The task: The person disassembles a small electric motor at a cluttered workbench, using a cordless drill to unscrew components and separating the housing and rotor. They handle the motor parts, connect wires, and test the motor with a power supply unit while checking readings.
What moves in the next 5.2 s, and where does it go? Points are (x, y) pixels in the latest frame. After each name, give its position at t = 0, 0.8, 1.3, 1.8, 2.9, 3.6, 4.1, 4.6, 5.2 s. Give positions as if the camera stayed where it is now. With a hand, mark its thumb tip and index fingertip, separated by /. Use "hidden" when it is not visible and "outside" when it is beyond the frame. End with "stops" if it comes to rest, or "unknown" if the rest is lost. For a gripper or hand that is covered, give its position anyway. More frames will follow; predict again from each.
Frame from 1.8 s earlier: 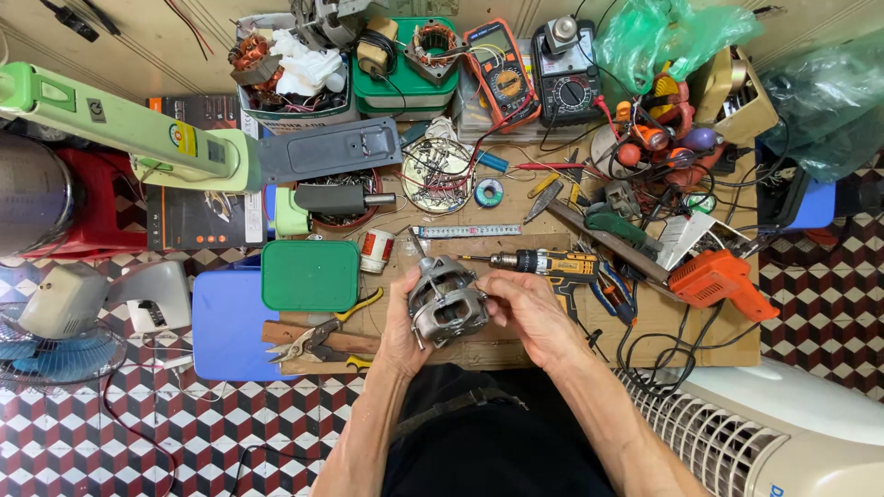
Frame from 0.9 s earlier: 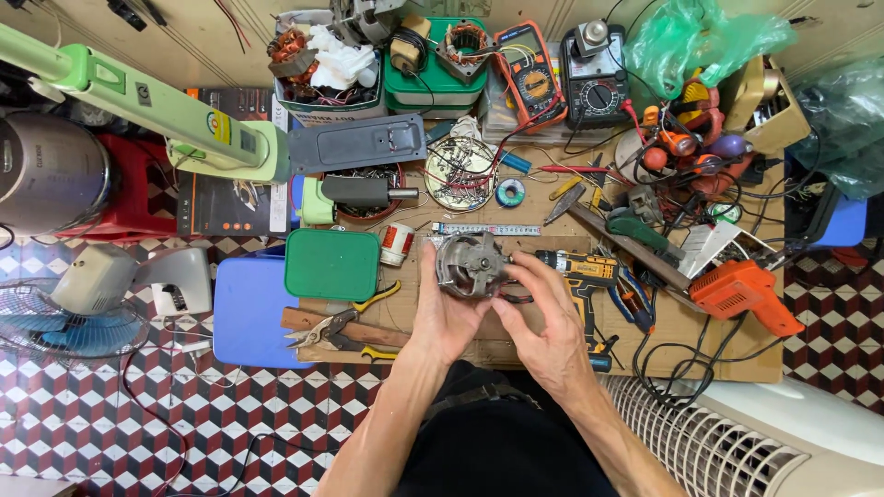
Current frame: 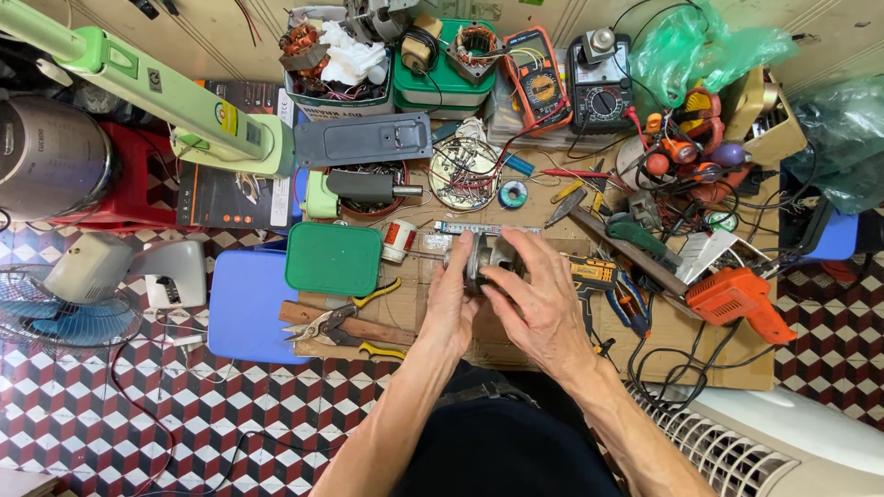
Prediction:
small grey metal electric motor: (485, 262) (487, 263) (494, 266) (504, 262) (518, 263) (520, 266) (512, 268) stops
left hand: (462, 241)/(467, 241) (476, 239)/(475, 248) (486, 243)/(487, 256) (497, 238)/(488, 242) (490, 242)/(490, 245) (487, 247)/(494, 255) (494, 241)/(508, 253) stops
right hand: (489, 290)/(490, 265) (496, 290)/(497, 275) (504, 292)/(505, 278) (513, 296)/(520, 272) (545, 295)/(547, 287) (543, 299)/(547, 280) (523, 292)/(527, 276) stops

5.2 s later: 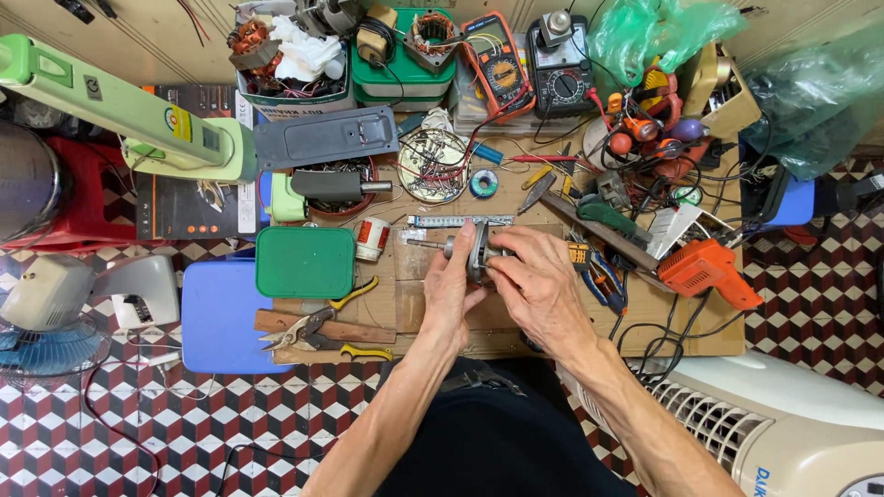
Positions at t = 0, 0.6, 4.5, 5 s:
small grey metal electric motor: (479, 254) (477, 242) (462, 230) (462, 232)
yellow and black cordless drill: (575, 255) (575, 255) hidden (617, 352)
left hand: (465, 231)/(476, 244) (455, 230)/(484, 230) (419, 198)/(459, 206) (419, 200)/(455, 207)

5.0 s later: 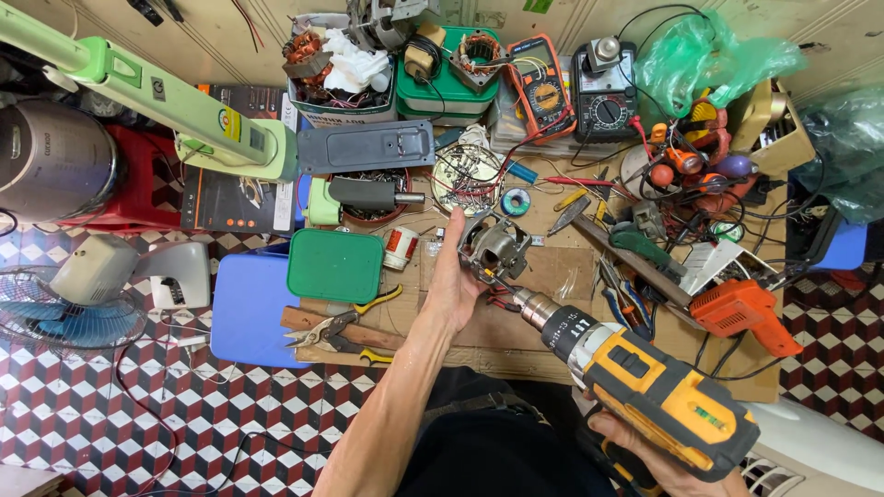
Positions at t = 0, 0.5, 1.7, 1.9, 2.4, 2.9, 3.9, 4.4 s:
small grey metal electric motor: (495, 248) (500, 251) (478, 285) (491, 289) (491, 278) (482, 297) (520, 283) (520, 283)
yellow and black cordless drill: (645, 391) (651, 394) (641, 311) (608, 298) (612, 282) stops
small metal controller with round knob: (604, 52) (604, 52) (604, 52) (604, 52) (604, 52) (610, 35) (608, 267) (576, 285)
left hand: (454, 213)/(490, 221) (462, 216)/(489, 222) (464, 256)/(466, 269) (480, 260)/(479, 270) (484, 250)/(475, 271) (478, 292)/(456, 287) (626, 298)/(598, 243) (603, 307)/(570, 264)
right hand: (604, 427)/(611, 386) (609, 416)/(612, 380) (630, 305)/(609, 302) (593, 288)/(574, 289) (618, 228)/(621, 225) (610, 59)/(593, 27) (641, 263)/(597, 248) (609, 268)/(563, 249)

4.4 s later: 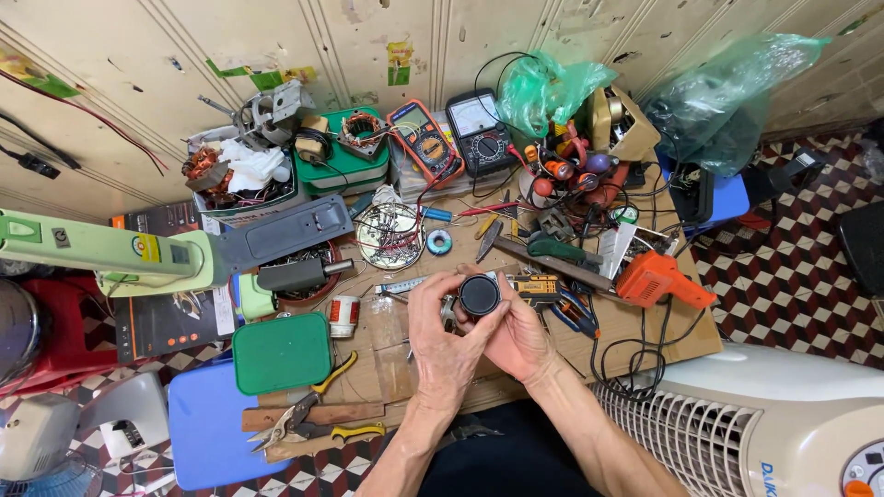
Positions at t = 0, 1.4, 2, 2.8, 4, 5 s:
small grey metal electric motor: (450, 312) (450, 312) (450, 312) (450, 312) (450, 312) (425, 313)
small metal controller with round knob: (479, 295) (474, 317) (476, 302) (467, 279) (465, 114) (465, 114)
left hand: (502, 306)/(461, 278) (474, 352)/(464, 277) (485, 325)/(459, 281) (470, 298)/(449, 256) (421, 351)/(391, 322) (432, 345)/(403, 301)
right hand: (504, 272)/(465, 269) (484, 288)/(458, 296) (490, 279)/(463, 284) (479, 257)/(463, 267) (514, 307)/(518, 295) (432, 333)/(433, 323)

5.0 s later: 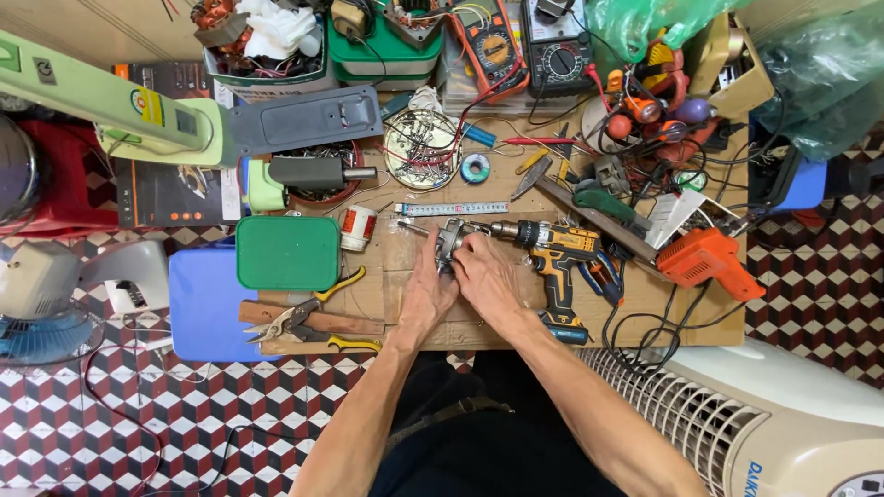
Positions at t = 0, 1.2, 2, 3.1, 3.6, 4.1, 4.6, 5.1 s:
small grey metal electric motor: (452, 244) (464, 248) stops
yellow and black cordless drill: (555, 250) (555, 250) (558, 247) (620, 317) (603, 317) (599, 318) (601, 315) (601, 310)
left hand: (451, 278)/(428, 226) (450, 275)/(433, 235) (450, 266)/(459, 242) (455, 261)/(456, 253) stops
right hand: (456, 268)/(459, 258) (495, 270)/(499, 249) (544, 263)/(579, 264) (606, 327)/(591, 318) (586, 325)/(569, 320) stops

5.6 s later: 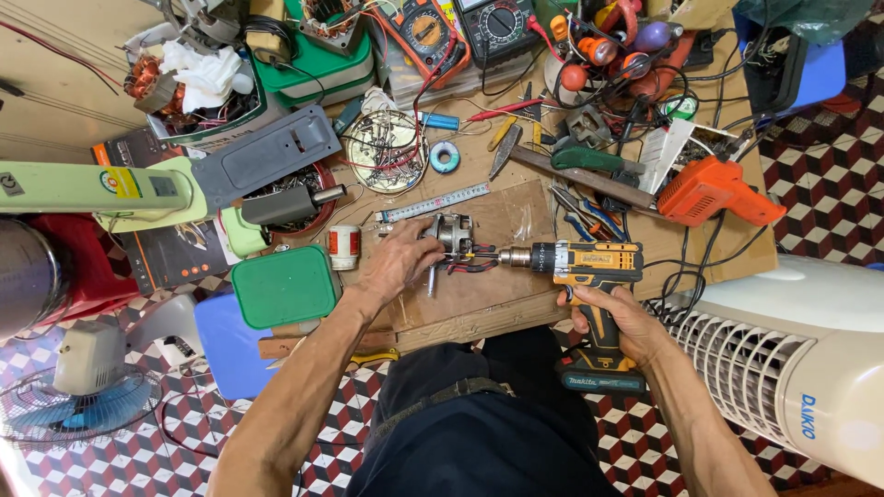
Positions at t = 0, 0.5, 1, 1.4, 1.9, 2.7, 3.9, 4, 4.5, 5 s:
small grey metal electric motor: (450, 237) (449, 237) (440, 237) (443, 253) (446, 252) (434, 260) (363, 310) (368, 332) (417, 315) (411, 284)
yellow and black cordless drill: (594, 275) (600, 266) (562, 229) (561, 233) (561, 233) (561, 233) (562, 228) (562, 228) (664, 215) (687, 257)
left hand: (440, 258)/(437, 249) (443, 265)/(440, 217) (433, 250)/(417, 219) (422, 253)/(432, 246) (428, 257)/(432, 247) (406, 264)/(410, 257) (313, 336)/(334, 288) (319, 354)/(341, 311) (372, 330)/(387, 303) (348, 298)/(393, 257)
right hand: (579, 290)/(566, 293) (582, 281)/(567, 273) (554, 253)/(562, 260) (469, 254)/(464, 251) (464, 253)/(463, 254) (455, 256)/(455, 256) (534, 255)/(544, 251) (540, 256)/(548, 250) (645, 226)/(626, 217) (656, 277)/(633, 245)

